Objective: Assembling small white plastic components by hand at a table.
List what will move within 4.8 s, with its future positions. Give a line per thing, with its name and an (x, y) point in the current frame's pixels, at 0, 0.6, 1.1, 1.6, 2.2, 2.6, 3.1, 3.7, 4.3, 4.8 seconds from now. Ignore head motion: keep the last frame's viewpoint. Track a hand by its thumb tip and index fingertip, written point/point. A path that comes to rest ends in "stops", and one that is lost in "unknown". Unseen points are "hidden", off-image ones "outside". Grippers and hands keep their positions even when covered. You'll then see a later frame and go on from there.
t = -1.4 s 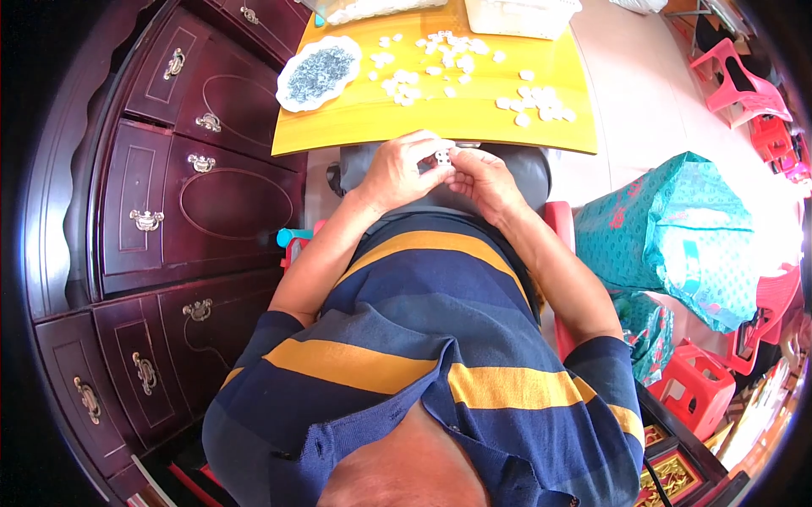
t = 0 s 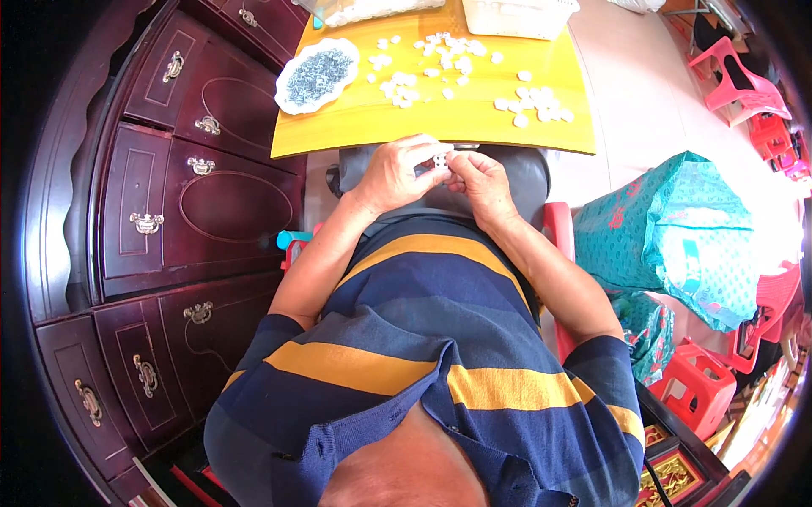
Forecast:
left hand: (447, 172)/(448, 152) (446, 167)/(448, 152) (446, 166)/(448, 151) (445, 161)/(436, 154) (444, 156)/(438, 163) (444, 158)/(437, 159) (441, 172)/(446, 153) (444, 170)/(446, 159) (444, 158)/(438, 154) (445, 158)/(441, 162)

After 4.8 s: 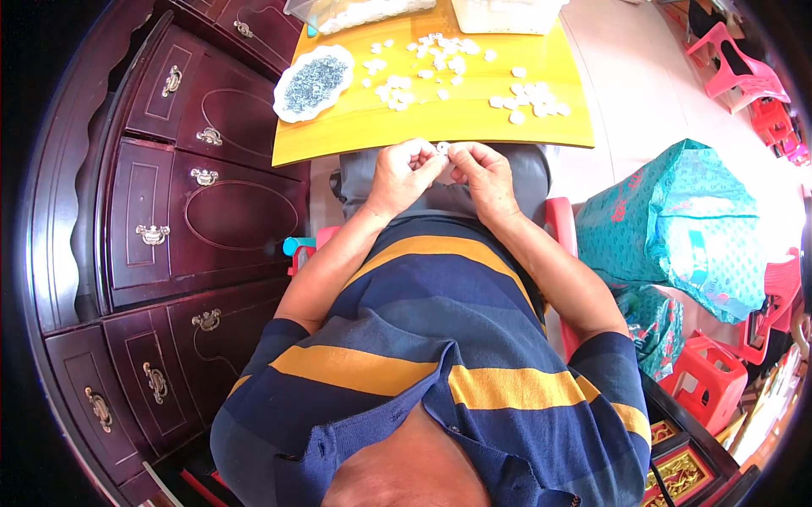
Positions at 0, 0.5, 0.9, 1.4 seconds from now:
left hand: (443, 159)/(439, 163) (444, 159)/(437, 166) (441, 161)/(437, 136) (441, 168)/(444, 151)

